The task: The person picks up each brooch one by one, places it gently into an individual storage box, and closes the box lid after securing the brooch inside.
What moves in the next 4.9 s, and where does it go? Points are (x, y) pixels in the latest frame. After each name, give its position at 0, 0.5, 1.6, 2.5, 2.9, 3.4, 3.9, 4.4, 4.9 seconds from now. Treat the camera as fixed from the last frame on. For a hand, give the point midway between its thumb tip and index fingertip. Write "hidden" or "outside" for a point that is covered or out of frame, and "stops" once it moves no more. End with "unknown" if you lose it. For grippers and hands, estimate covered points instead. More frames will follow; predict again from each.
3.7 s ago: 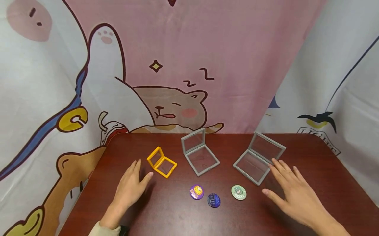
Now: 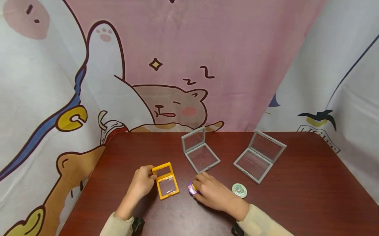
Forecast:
purple and yellow round brooch: (194, 189) (187, 187) (167, 190) stops
right hand: (197, 191) (190, 189) (171, 193) (170, 195) (170, 193) (174, 179) (175, 170) (175, 171) (176, 175)

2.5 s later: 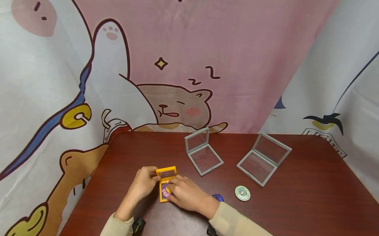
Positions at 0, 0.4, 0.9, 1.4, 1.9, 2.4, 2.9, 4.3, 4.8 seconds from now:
left hand: (164, 177) (164, 178) (160, 171) (160, 170) (161, 173) (161, 177) (163, 184) (163, 193) (163, 194)
right hand: (173, 196) (173, 193) (176, 180) (178, 170) (178, 172) (179, 175) (178, 182) (179, 199) (180, 200)

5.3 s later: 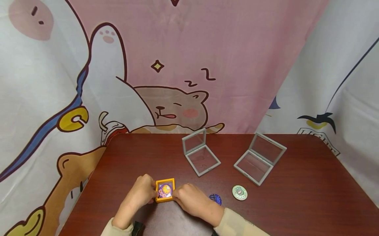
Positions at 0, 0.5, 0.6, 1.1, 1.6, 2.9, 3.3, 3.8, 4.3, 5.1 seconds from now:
left hand: (161, 195) (161, 195) (161, 194) (161, 195) (162, 187) (190, 164) (197, 167) stops
right hand: (179, 201) (180, 199) (181, 195) (197, 187) (209, 195) (217, 205) (218, 206) (218, 205) (218, 206) (217, 202)

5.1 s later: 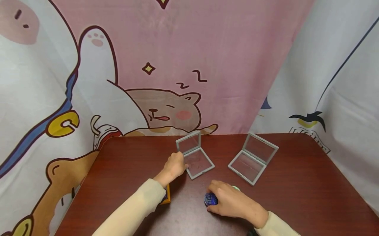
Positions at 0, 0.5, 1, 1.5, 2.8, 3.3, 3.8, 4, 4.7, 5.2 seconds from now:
gray square storage box: (195, 157) (195, 160) (193, 164) (193, 167) (193, 174) stops
dark blue round brooch: (211, 199) (211, 190) (209, 176) (204, 167) (195, 174) (195, 177) stops
left hand: (190, 168) (189, 171) (188, 173) (187, 176) (185, 181) stops
right hand: (211, 203) (211, 191) (210, 178) (205, 170) (196, 175) (195, 179) (195, 180) (195, 181) (202, 165) (208, 152)

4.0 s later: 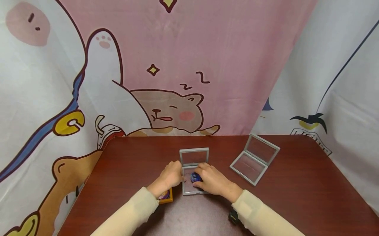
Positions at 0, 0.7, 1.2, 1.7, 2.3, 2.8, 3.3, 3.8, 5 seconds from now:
right hand: (197, 180) (204, 165) (210, 152) (210, 154) (212, 156) (213, 162) (214, 169) (213, 178) (213, 189)

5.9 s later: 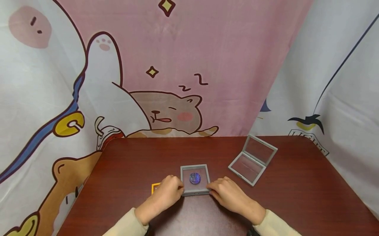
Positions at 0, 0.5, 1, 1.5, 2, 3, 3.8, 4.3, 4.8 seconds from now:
left hand: (186, 192) (190, 195) (188, 197) (187, 198) (187, 197) (187, 198) (189, 198) (202, 184) (223, 167)
right hand: (212, 191) (213, 191) (213, 192) (213, 193) (215, 195) (235, 193) (236, 196) (238, 198) (241, 197)

